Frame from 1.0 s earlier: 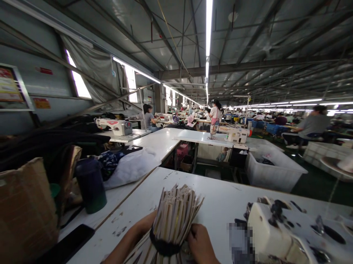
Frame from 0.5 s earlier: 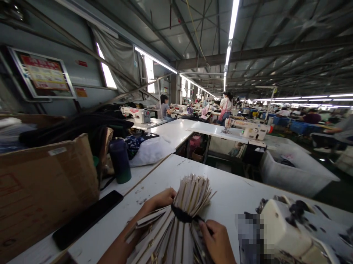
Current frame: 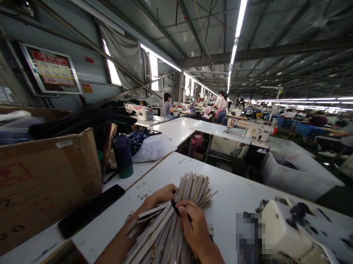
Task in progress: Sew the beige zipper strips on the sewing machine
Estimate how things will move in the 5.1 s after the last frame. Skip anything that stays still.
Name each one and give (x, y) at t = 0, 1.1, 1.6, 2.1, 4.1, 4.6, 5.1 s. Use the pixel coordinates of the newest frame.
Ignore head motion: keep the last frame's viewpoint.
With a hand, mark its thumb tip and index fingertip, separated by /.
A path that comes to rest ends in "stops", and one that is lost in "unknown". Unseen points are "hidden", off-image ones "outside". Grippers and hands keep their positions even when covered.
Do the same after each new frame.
bundle of beige zipper strips: (172, 222) (174, 228) (171, 228) (170, 238) (168, 232) (171, 229) (176, 233)
black fabric tie strip: (178, 208) (183, 209) (178, 198) (186, 224) (187, 211) (190, 207) (186, 219)
right hand: (183, 208)/(177, 218) (215, 211)/(213, 227) (183, 207)/(176, 206) (178, 216)/(171, 207) (177, 222)/(180, 214) (182, 219)/(177, 213) (201, 232)/(203, 252)

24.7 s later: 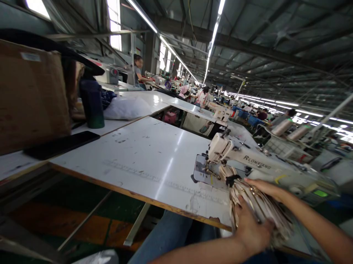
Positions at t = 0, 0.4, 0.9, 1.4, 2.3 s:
black fabric tie strip: (233, 180) (237, 179) (241, 180) (237, 185) (232, 181)
right hand: (243, 180)/(244, 191) (240, 178)/(240, 182) (253, 176)/(249, 178) (240, 179)/(237, 181) (239, 178)/(239, 174)

